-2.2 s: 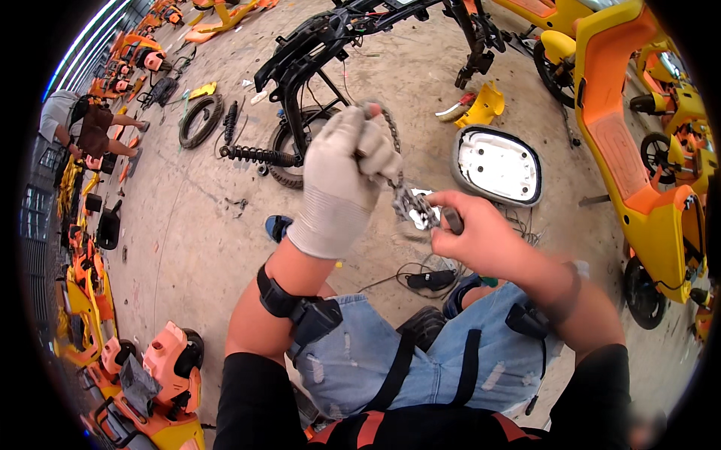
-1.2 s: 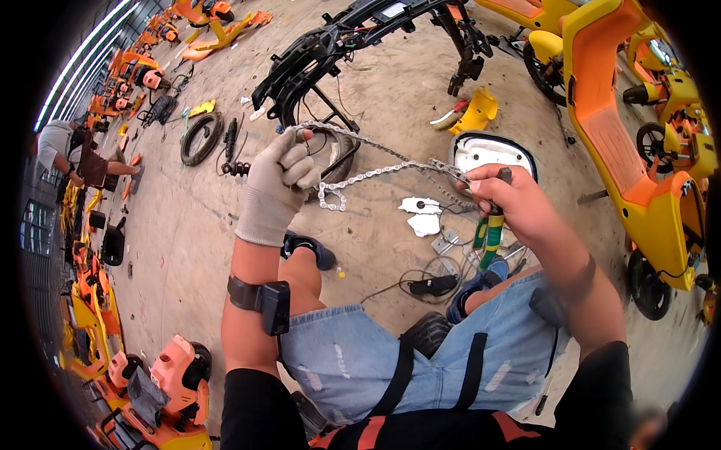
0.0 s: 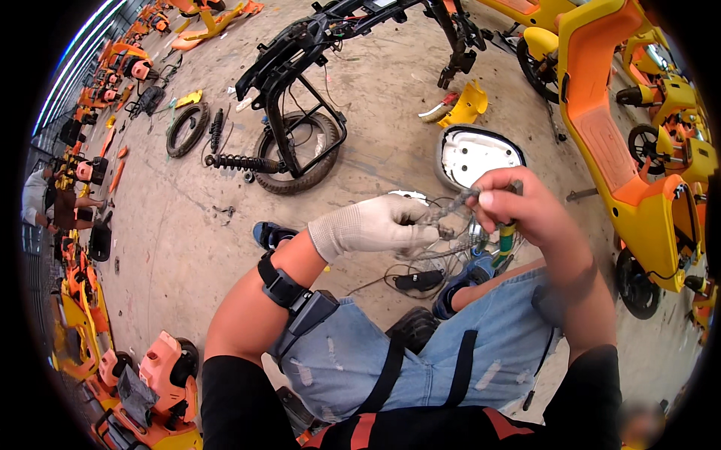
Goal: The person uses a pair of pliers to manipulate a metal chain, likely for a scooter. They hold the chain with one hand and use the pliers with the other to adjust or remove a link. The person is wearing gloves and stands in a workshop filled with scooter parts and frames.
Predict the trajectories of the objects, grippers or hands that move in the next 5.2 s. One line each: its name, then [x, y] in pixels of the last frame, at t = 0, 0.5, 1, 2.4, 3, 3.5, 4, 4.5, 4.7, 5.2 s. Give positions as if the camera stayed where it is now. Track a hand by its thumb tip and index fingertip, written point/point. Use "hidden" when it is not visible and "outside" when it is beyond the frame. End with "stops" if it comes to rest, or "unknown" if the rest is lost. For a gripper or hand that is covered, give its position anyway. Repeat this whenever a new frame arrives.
metal roller chain: [451, 211] [425, 246] [427, 264] [466, 338] [459, 302] [449, 280] [422, 248] [439, 273] [449, 279] [445, 258]
green and yellow handled pliers: [508, 223] [479, 221] [462, 228] [451, 264] [456, 279] [488, 268] [509, 252] [473, 231] [466, 246] [470, 242]
left hand: [435, 234]/[436, 242] [408, 266]/[402, 264] [423, 272]/[414, 266] [420, 304]/[444, 290] [410, 284]/[421, 260] [402, 268]/[395, 243] [364, 248]/[350, 225] [423, 278]/[416, 288] [446, 276]/[439, 290] [442, 265]/[438, 271]
right hand: [481, 198]/[471, 205] [447, 239]/[448, 238] [430, 250]/[430, 248] [440, 281]/[434, 280] [435, 306]/[443, 298] [432, 270]/[454, 279] [453, 224]/[483, 247] [436, 235]/[443, 244] [433, 249]/[443, 252] [444, 278]/[446, 250]

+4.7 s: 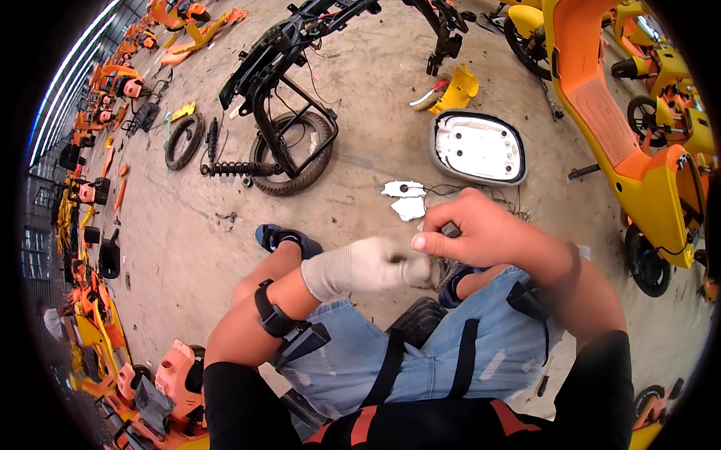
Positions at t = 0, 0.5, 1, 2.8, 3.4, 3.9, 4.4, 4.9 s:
metal roller chain: [437, 268] [431, 246] [417, 239] [419, 243] [419, 259] [424, 212] [432, 166] [381, 224]
green and yellow handled pliers: [452, 232] [456, 227] [453, 213] [471, 241] [472, 249] [475, 221] [495, 186] [421, 216]
left hand: [432, 265]/[430, 279] [427, 254]/[427, 260] [411, 238]/[411, 254] [425, 247]/[405, 235] [416, 258]/[399, 242] [409, 233]/[406, 228] [365, 162]/[379, 194] [343, 136]/[368, 144]
right hand: [415, 238]/[429, 240] [430, 267]/[433, 238] [415, 233]/[414, 221] [408, 219]/[421, 226] [405, 225]/[425, 246] [441, 158]/[436, 187] [466, 119]/[463, 137] [388, 228]/[387, 217]

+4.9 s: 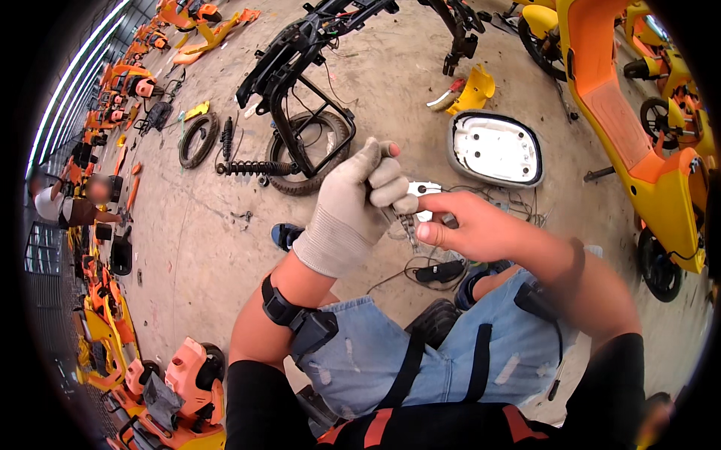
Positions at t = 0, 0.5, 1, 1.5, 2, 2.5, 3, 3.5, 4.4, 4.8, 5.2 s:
metal roller chain: [408, 227] [407, 241] [414, 234] [430, 203] [439, 179] [437, 185] [438, 194] [435, 185] [439, 206] [427, 209] [449, 168]
green and yellow handled pliers: [447, 219] [446, 223] [455, 215] [472, 234] [484, 220] [486, 206] [493, 226] [495, 196] [489, 199] [489, 198] [535, 190]
left hand: [371, 137]/[396, 145] [407, 164]/[428, 163] [396, 159]/[414, 166] [413, 215]/[443, 173] [433, 203]/[431, 175] [432, 193]/[428, 187] [433, 206]/[439, 185] [424, 183]/[428, 199] [428, 204]/[431, 217] [427, 226]/[417, 220] [390, 214]/[373, 214]
right hand: [415, 231]/[412, 220] [415, 244]/[416, 238] [422, 231]/[420, 221] [436, 197]/[427, 210] [443, 190]/[440, 203] [439, 201]/[446, 196] [440, 201]/[435, 174] [451, 185]/[445, 173] [448, 202]/[443, 194] [451, 198]/[449, 193] [518, 114]/[512, 123]

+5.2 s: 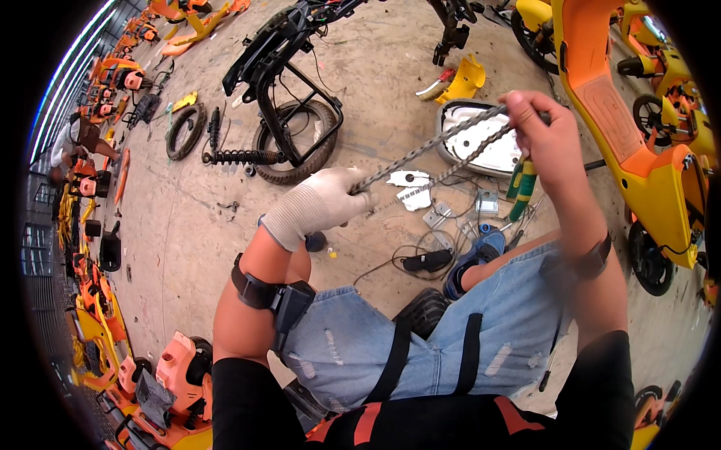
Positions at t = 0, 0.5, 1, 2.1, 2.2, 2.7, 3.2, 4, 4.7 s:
metal roller chain: [437, 152] [453, 155] [377, 168] [332, 135] [334, 130] [322, 116] [330, 113] [366, 115] [372, 126]
green and yellow handled pliers: [526, 175] [535, 172] [488, 142] [393, 157] [389, 149] [377, 135] [417, 139] [414, 138] [430, 163]
left hand: [376, 199]/[359, 200] [362, 189]/[374, 214] [326, 115]/[382, 96] [284, 122]/[285, 86] [300, 126]/[291, 88] [320, 130]/[280, 93] [301, 110]/[306, 97] [364, 118]/[362, 110] [379, 131]/[377, 126]
right hand: [509, 98]/[502, 108] [535, 85]/[524, 94] [464, 145]/[456, 131] [388, 97]/[361, 123] [385, 91]/[358, 119] [374, 74]/[350, 102] [384, 93]/[374, 110] [378, 142]/[384, 113] [397, 145]/[393, 85]

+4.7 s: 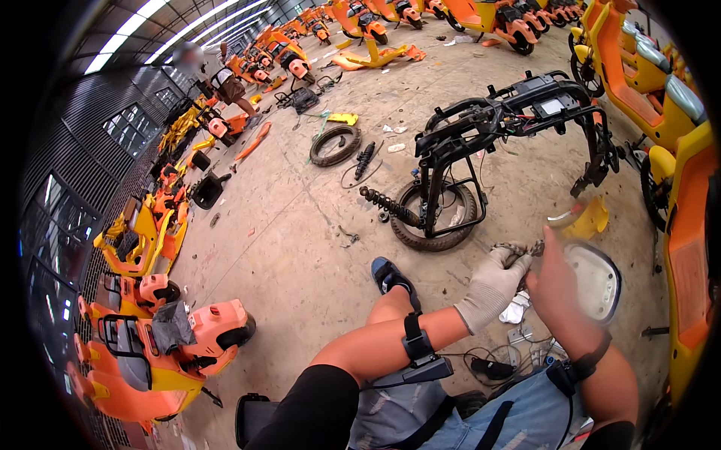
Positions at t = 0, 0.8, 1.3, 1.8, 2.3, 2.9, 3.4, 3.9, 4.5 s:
metal roller chain: [523, 250] [527, 258] [545, 257] [545, 260] [540, 259] [532, 272] [524, 283] stops
green and yellow handled pliers: [548, 296] [548, 319] [557, 320] [557, 314] [552, 306] hidden hidden [546, 342] [549, 332]
left hand: [527, 257]/[525, 251] [528, 271]/[524, 258] [535, 282]/[525, 281] [538, 262]/[530, 251] [537, 267]/[530, 262] [532, 280]/[521, 281] [523, 294]/[515, 292] [525, 292]/[516, 291] [526, 289]/[520, 282]
right hand: [532, 272]/[550, 226] [533, 276]/[544, 242] [549, 262]/[561, 232] [543, 273]/[550, 237] [536, 280]/[543, 236] [525, 293]/[540, 241] [525, 300]/[533, 250] [529, 299]/[541, 253] [528, 293]/[542, 246]

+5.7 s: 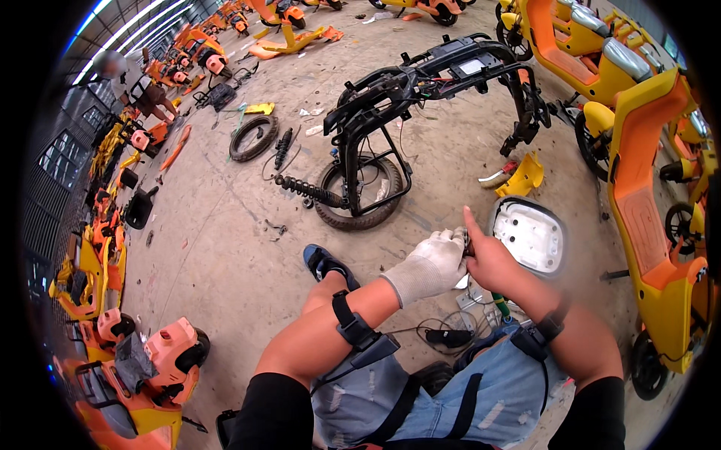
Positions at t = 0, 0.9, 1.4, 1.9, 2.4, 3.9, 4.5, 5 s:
metal roller chain: [466, 245] [468, 244] [471, 241] [473, 242] [476, 246] [472, 240] [456, 226] [469, 220]
green and yellow handled pliers: [496, 295] [495, 294] [495, 293] [498, 295] [501, 295] [506, 289] [521, 277] [507, 269]
left hand: [461, 262]/[455, 235] [460, 271]/[456, 232] [462, 263]/[462, 232] [461, 265]/[466, 235] [462, 258]/[472, 229] [462, 258]/[458, 211] [416, 211]/[416, 198] [448, 226]/[429, 245]
right hand: [474, 259]/[469, 208] [467, 260]/[471, 212] [467, 255]/[476, 213] [466, 257]/[480, 218] [470, 256]/[481, 217] [471, 255]/[480, 204] [490, 242]/[486, 233] [493, 222]/[484, 221]

